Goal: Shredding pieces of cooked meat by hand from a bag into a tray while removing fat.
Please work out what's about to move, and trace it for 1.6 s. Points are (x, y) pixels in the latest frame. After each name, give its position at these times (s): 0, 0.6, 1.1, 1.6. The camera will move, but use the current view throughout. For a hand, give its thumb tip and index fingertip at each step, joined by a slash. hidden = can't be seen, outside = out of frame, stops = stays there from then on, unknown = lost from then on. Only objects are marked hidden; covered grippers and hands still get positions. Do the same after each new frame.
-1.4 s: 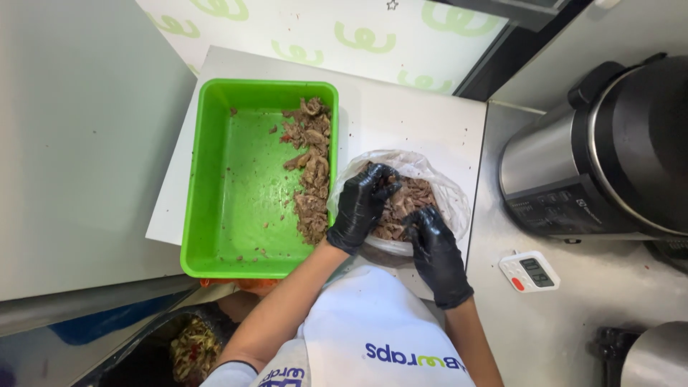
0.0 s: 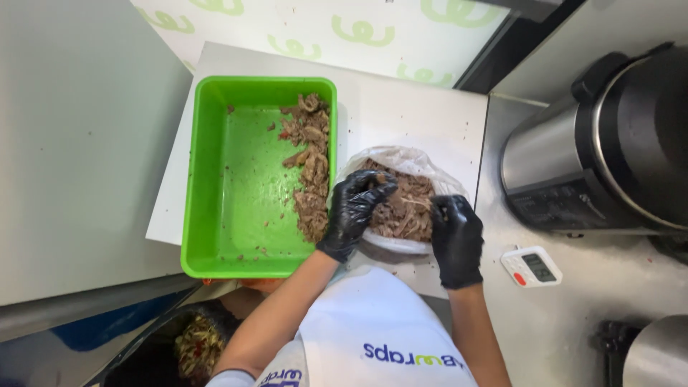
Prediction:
piece of cooked meat: (382, 180) (406, 199) (452, 188) (416, 205)
left hand: (399, 186)/(391, 178) (409, 192)/(403, 185) (421, 201)/(417, 188) (415, 217)/(411, 199)
right hand: (431, 203)/(430, 198) (416, 208)/(418, 194) (428, 206)/(432, 196) (413, 211)/(417, 204)

